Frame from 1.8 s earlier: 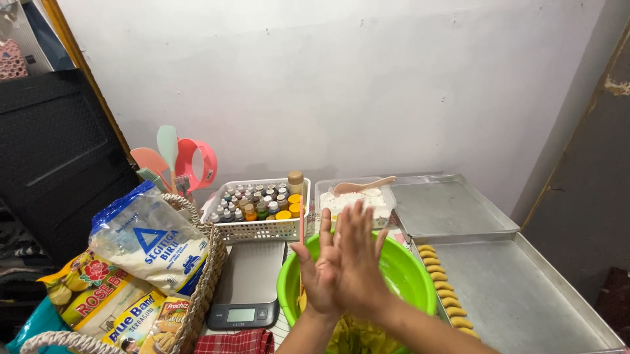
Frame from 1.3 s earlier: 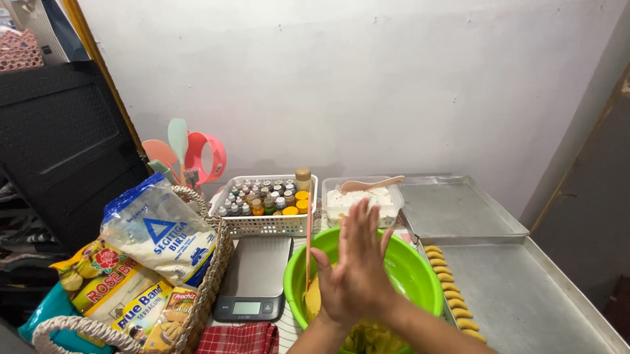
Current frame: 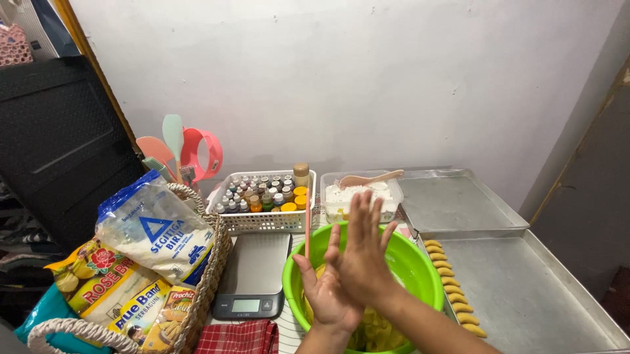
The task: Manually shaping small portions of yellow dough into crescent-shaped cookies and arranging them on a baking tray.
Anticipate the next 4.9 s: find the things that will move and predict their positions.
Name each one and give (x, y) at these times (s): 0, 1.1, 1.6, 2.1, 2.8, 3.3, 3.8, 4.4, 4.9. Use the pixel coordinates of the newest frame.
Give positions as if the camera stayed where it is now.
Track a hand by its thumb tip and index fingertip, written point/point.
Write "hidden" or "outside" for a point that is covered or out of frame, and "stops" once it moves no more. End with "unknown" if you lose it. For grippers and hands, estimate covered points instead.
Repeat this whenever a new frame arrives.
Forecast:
small yellow dough crescent: hidden hidden (338, 277) (328, 278) (353, 268) (351, 272) (407, 261) (477, 344) (473, 346)
left hand: (293, 258)/(339, 224) (277, 259)/(324, 221) (280, 256)/(331, 223) (279, 254)/(325, 222) (351, 274)/(345, 238) (352, 283)/(348, 261) (336, 277)/(309, 238) (334, 276)/(314, 241) (334, 276)/(313, 241)
right hand: (329, 251)/(358, 194) (294, 267)/(318, 211) (312, 226)/(339, 190) (339, 223)/(343, 189) (351, 278)/(352, 261) (353, 278)/(354, 263) (407, 271)/(412, 255) (470, 348)/(472, 337) (471, 348)/(478, 348)

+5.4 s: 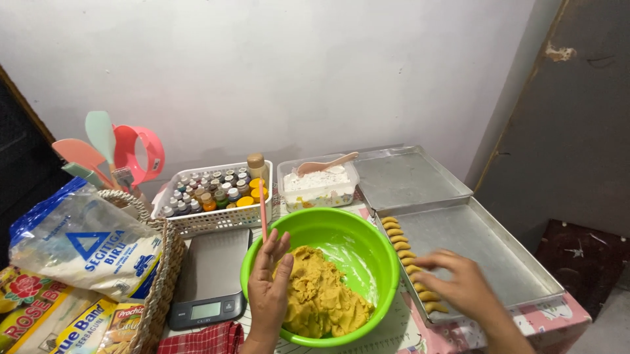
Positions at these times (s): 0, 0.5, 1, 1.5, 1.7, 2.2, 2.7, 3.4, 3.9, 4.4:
left hand: (289, 258)/(275, 230) (285, 258)/(273, 232) (278, 256)/(270, 235) stops
right hand: (417, 275)/(410, 264) (320, 280)/(334, 284) (318, 263)/(333, 256) (324, 277)/(325, 266) (325, 277)/(325, 267) (330, 263)/(329, 256) (359, 332)/(343, 257) (368, 305)/(343, 273) (334, 325)/(350, 285) (348, 340)/(357, 311)

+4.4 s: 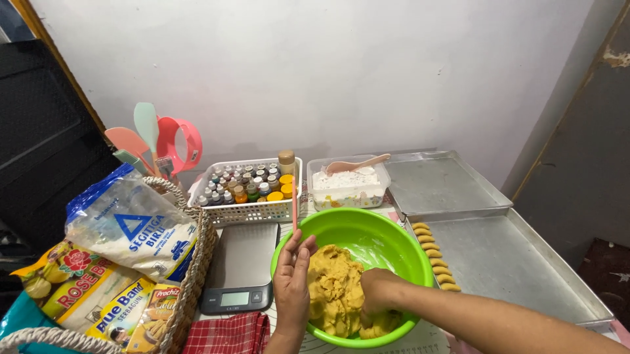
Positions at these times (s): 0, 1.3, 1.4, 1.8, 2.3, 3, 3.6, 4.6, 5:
left hand: (303, 252)/(299, 232) (309, 248)/(301, 227) (307, 248)/(300, 228) (305, 249)/(299, 230) (305, 252)/(299, 231) (305, 251)/(299, 230) (286, 251)/(273, 230) (282, 255)/(275, 233) (274, 257)/(267, 233)
right hand: (367, 342)/(377, 314) (351, 249)/(346, 240) (336, 269)/(328, 243) (350, 252)/(337, 250) (366, 339)/(384, 321) (390, 280)/(394, 271) (335, 252)/(319, 239) (299, 259)/(314, 262) (300, 242)/(296, 237)

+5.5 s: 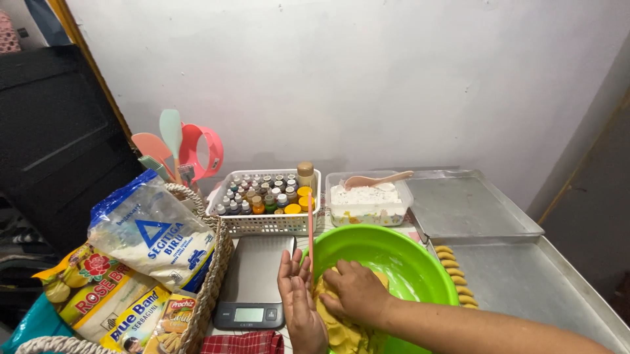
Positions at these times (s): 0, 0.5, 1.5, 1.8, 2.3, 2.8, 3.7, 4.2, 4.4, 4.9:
left hand: (292, 281)/(285, 254) (295, 278)/(289, 251) (295, 280)/(288, 253) (293, 281)/(287, 253) (292, 279)/(288, 252) (293, 278)/(287, 250) (296, 273)/(294, 248) stops
right hand: (322, 298)/(332, 284) (349, 285)/(369, 245) (399, 326)/(387, 327) (402, 324)/(404, 324) (372, 322)/(354, 300) (339, 256)/(334, 262) (343, 238)/(343, 241) (346, 287)/(333, 270) (346, 285)/(335, 270) (347, 259)/(341, 249)

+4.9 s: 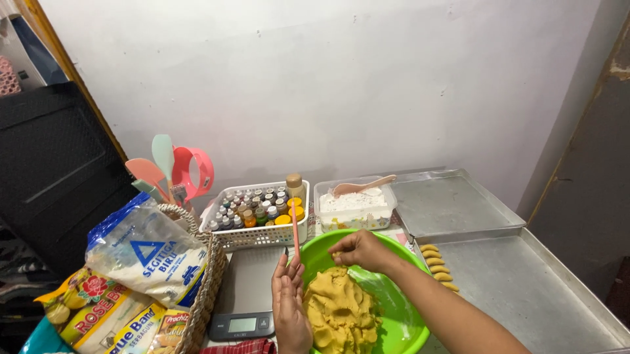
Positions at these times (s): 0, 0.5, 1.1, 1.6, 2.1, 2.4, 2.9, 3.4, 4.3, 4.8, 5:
small yellow dough piece: (338, 256) (342, 251) (341, 267) (337, 248) (310, 262) (313, 264) (312, 263) (312, 262) (303, 264) (310, 264) hidden
left hand: (283, 279)/(283, 256) (289, 240)/(295, 220) (295, 233)/(300, 217) (293, 234)/(307, 219) (285, 231)/(322, 225) (288, 232)/(329, 227) (288, 229)/(335, 226) (280, 231)/(322, 221) (272, 236)/(304, 221) (284, 232)/(322, 224) (284, 233)/(318, 226)
right hand: (334, 262)/(328, 252) (340, 246)/(339, 245) (339, 269)/(336, 264) (345, 246)/(331, 236) (316, 273)/(307, 257) (330, 271)/(307, 256) (315, 274)/(308, 264) (320, 267)/(312, 252) (341, 259)/(338, 252) (320, 277)/(304, 253) (317, 283)/(300, 264)

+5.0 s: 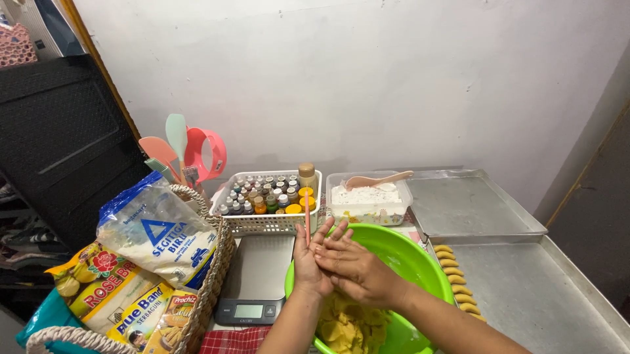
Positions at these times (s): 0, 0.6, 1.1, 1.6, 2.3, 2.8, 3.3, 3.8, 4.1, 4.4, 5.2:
small yellow dough piece: hidden hidden hidden hidden hidden hidden hidden (351, 285) (352, 286) (353, 288) (336, 270)
left hand: (298, 225)/(333, 220) (292, 225)/(324, 212) (316, 242)/(353, 217) (311, 303)/(345, 260) (311, 262)/(349, 213) (309, 259)/(354, 219) (308, 265)/(350, 221) (302, 255)/(358, 224) (305, 256)/(360, 232) (304, 252)/(357, 228) (294, 253)/(338, 229)
right hand: (330, 278)/(314, 258) (327, 297)/(308, 258) (333, 250)/(338, 200) (331, 298)/(334, 222) (345, 280)/(362, 210) (352, 259)/(370, 193) (347, 278)/(371, 211) (345, 240)/(348, 193) (312, 249)/(332, 198) (313, 235)/(333, 187) (348, 268)/(347, 236)

